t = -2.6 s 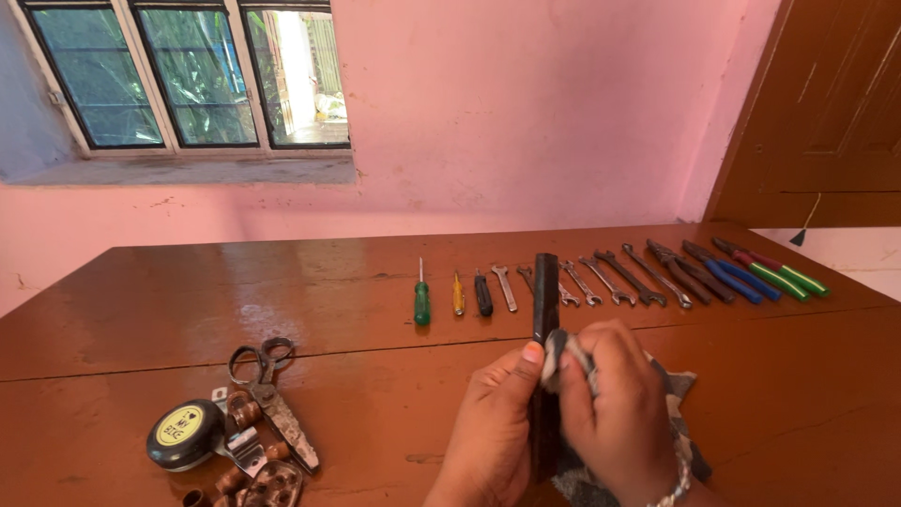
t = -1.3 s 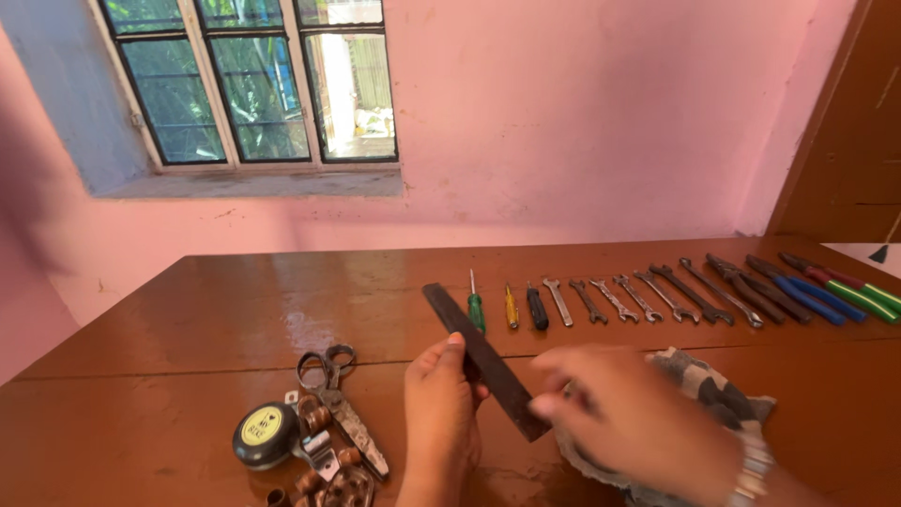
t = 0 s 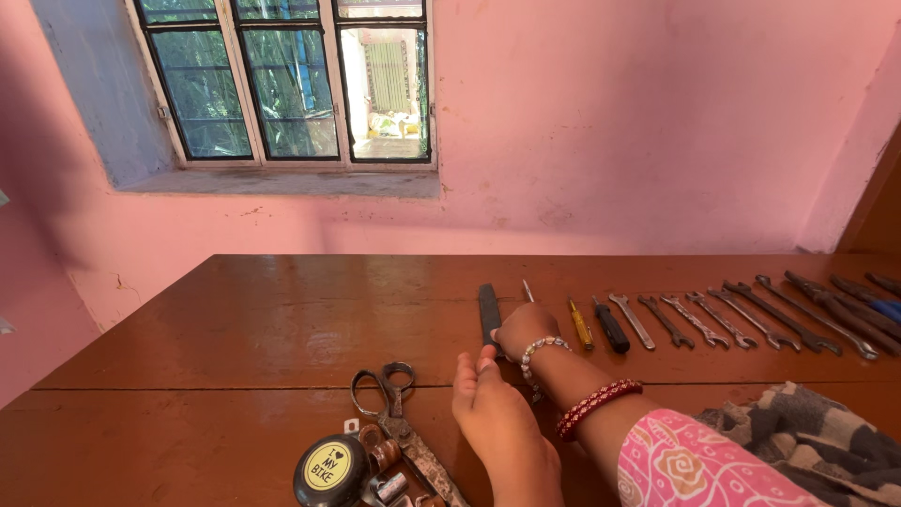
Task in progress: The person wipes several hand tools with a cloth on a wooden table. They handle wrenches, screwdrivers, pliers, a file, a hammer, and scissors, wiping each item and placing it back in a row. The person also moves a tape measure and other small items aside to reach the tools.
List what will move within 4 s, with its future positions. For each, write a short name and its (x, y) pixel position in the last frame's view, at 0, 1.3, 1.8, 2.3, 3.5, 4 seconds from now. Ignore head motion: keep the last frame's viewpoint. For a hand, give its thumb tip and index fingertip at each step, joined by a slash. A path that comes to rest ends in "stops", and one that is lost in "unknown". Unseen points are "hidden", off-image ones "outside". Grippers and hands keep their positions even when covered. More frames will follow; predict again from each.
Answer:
grey striped cloth: (795, 439) (795, 439) outside (835, 499) (829, 488) (822, 500)
dark hammer head: hidden hidden (699, 444) (668, 417) (702, 386) (707, 387)
left hand: (484, 360)/(474, 350) (549, 362)/(535, 335) (700, 492)/(668, 477) (654, 438)/(647, 453) (678, 408)/(705, 456) (688, 412)/(704, 456)
right hand: (493, 334)/(507, 345) (576, 384)/(604, 372) (818, 417)/(849, 413) (820, 392)/(809, 386) (776, 356)/(689, 383) (714, 381)/(691, 417)

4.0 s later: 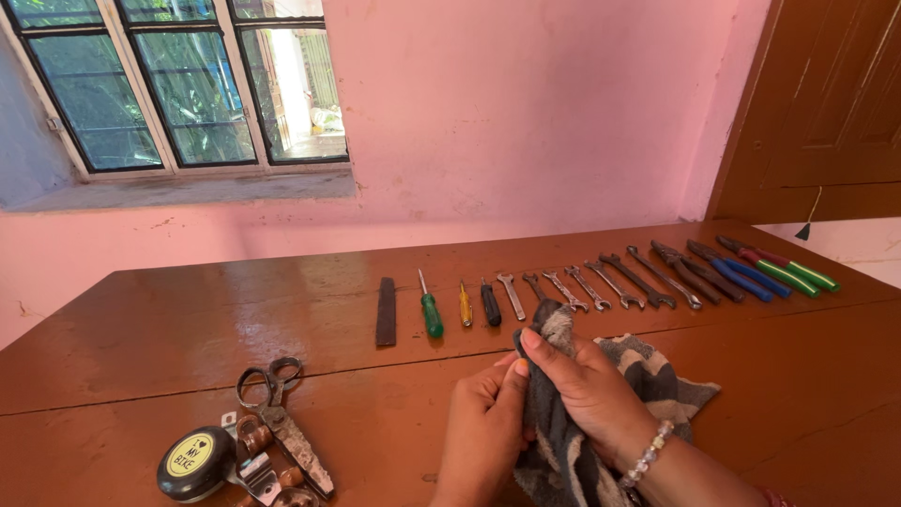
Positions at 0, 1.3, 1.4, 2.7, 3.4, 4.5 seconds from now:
grey striped cloth: (598, 415) (576, 427) (570, 429) (553, 421) (560, 413) (578, 411)
dark hammer head: (535, 338) (473, 358) (481, 357) (480, 357) (517, 351) (478, 347)
left hand: (522, 361)/(538, 396) (453, 336)/(465, 336) (453, 338)/(465, 331) (468, 352)/(469, 328) (524, 389)/(513, 343) (486, 353)/(499, 370)
right hand: (531, 331)/(523, 364) (492, 369)/(500, 386) (510, 347)/(495, 379) (508, 365)/(502, 341) (542, 333)/(531, 349) (480, 406)/(508, 372)

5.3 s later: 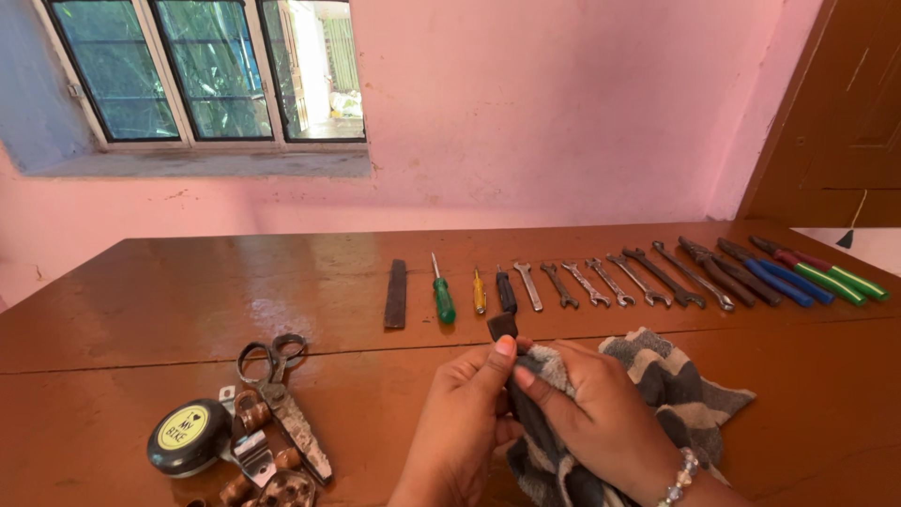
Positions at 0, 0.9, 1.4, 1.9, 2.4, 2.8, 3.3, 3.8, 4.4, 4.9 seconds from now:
grey striped cloth: (641, 408) (660, 389) (588, 406) (633, 399) (631, 412) (618, 418) (613, 425) (617, 412) (582, 407) (610, 430)
dark hammer head: (504, 335) (515, 345) (522, 350) (505, 336) (532, 343) (513, 337) (482, 363) (501, 348) (496, 371) (493, 342)
left hand: (502, 340)/(534, 357) (533, 330)/(543, 333) (482, 332)/(502, 320) (511, 339)/(520, 311) (541, 347)/(556, 322) (517, 338)/(527, 308) (443, 336)/(457, 312) (497, 340)/(508, 317) (478, 336)/(483, 314) (484, 331)/(499, 305)
right hand: (520, 375)/(529, 380) (543, 363)/(558, 338) (578, 338)/(559, 335) (526, 380)/(529, 341) (534, 372)/(528, 342) (531, 366)/(511, 358) (536, 412)/(509, 372) (553, 376)/(544, 317) (593, 303)/(590, 312) (518, 397)/(513, 334)

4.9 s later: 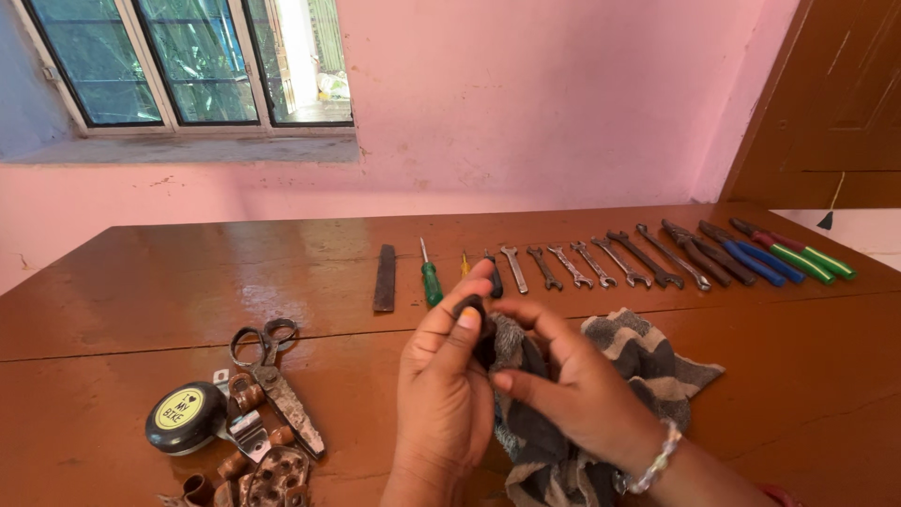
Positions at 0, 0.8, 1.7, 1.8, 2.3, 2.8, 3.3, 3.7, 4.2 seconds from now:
grey striped cloth: (591, 408) (616, 410) (573, 401) (575, 395) (582, 396) (617, 388) (589, 383) (584, 382) (602, 385)
dark hammer head: (477, 324) (495, 322) (485, 328) (476, 327) (521, 332) (590, 347) (548, 295) (549, 286) (485, 323)
left hand: (469, 313)/(484, 288) (491, 324)/(510, 323) (453, 310)/(468, 301) (442, 312)/(453, 308) (501, 320)/(506, 319) (597, 379)/(571, 370) (554, 351)/(537, 345) (535, 367)/(539, 353) (490, 325)/(488, 317)
right hand: (502, 378)/(499, 317) (510, 352)/(533, 325) (541, 322)/(537, 315) (525, 343)/(541, 311) (555, 322)/(557, 316) (659, 273)/(621, 282) (569, 304)/(541, 317) (540, 323)/(536, 307) (509, 373)/(508, 316)

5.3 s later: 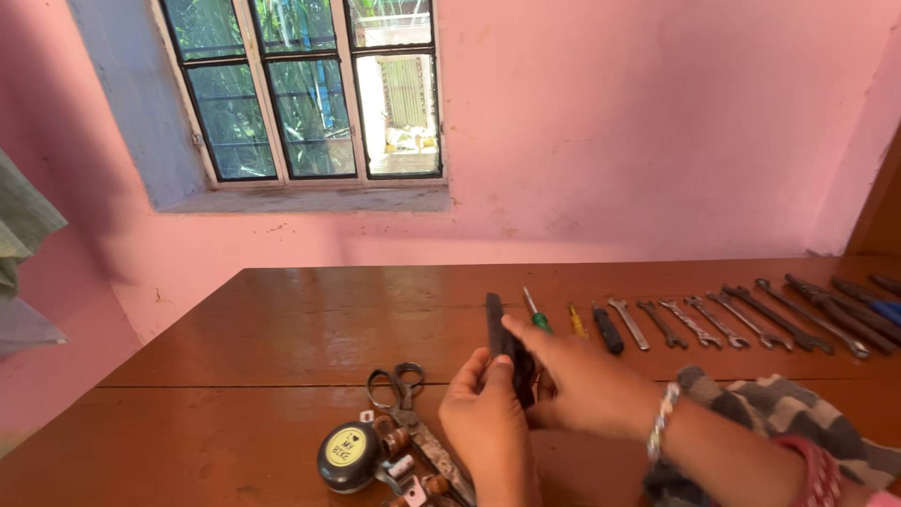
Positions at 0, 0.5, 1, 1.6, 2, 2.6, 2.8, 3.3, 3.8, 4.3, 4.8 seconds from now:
dark hammer head: (518, 363) (477, 324) (461, 321) (442, 323) stops
rusty metal scissors: (412, 424) (412, 424) (412, 424) (412, 424) (363, 394) (402, 381) (466, 404) (450, 438) (428, 445) (416, 458) (420, 454)
black bike bell with yellow label: (349, 455) (349, 455) (349, 455) (349, 455) (349, 455) (349, 455) (349, 455) (263, 458) (184, 453) (126, 456) (84, 456)
pile of copper-coloured metal clamps: (415, 486) (415, 486) (415, 486) (415, 486) (415, 486) (415, 486) (415, 486) outside outside outside outside
left hand: (499, 357)/(488, 348) (387, 361)/(371, 355) (397, 357)/(387, 347) (434, 357)/(441, 338) (389, 340)/(407, 327) (442, 364)/(452, 355) (486, 409)/(455, 388) (414, 421)/(372, 394) (346, 417)/(306, 400) (284, 424)/(259, 404) (223, 445)/(213, 414)
right hand: (523, 421)/(504, 322) (479, 368)/(464, 313) (469, 349)/(447, 310) (445, 341)/(454, 358) (435, 427)/(454, 426) (470, 423)/(490, 418) (487, 412)/(507, 413) (481, 453)/(486, 430) (472, 458)/(470, 436) (464, 470)/(459, 448) (460, 469)/(457, 447)

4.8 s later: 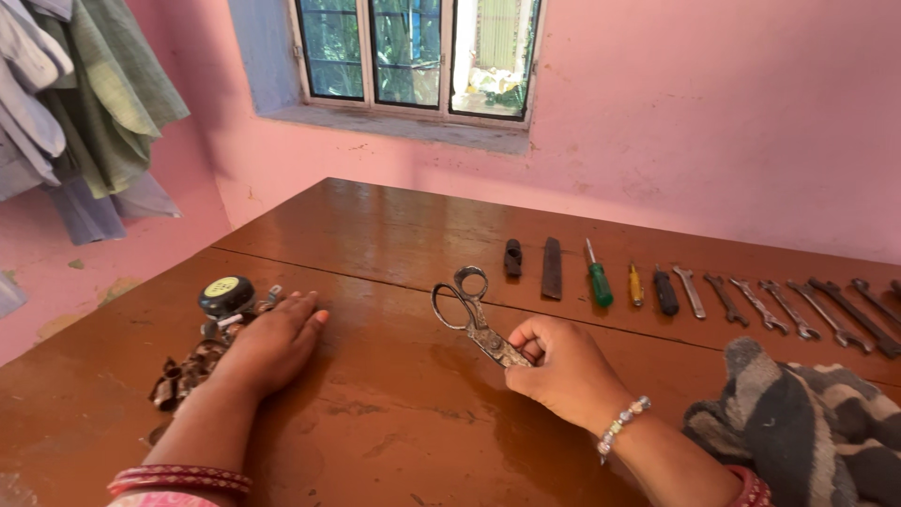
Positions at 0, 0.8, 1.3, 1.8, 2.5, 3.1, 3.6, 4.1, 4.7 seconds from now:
grey striped cloth: (795, 425) (795, 425) (795, 425) (795, 425) (832, 431) (851, 435) (842, 436) (816, 413) (787, 434)
rusty metal scissors: (489, 339) (516, 342) (569, 321) (727, 337) outside outside outside outside outside
black bike bell with yellow label: (227, 296) (193, 297) (223, 293) stops
pile of copper-coloured metal clamps: (190, 373) (162, 381) (307, 323) stops
left hand: (319, 316)/(312, 292) (282, 307)/(273, 293) (380, 292)/(379, 290) (590, 325)/(599, 325) (675, 399)/(692, 389) (696, 422)/(722, 419) (668, 397)/(679, 409) (686, 390)/(717, 405) (643, 358)/(634, 367)
right hand: (512, 376)/(512, 359) (513, 378)/(513, 362) (523, 353)/(524, 333) (713, 353)/(749, 329) (730, 360)/(741, 326) (751, 335)/(776, 293) (691, 381)/(698, 378) (784, 335)/(748, 333) (641, 391)/(626, 394)

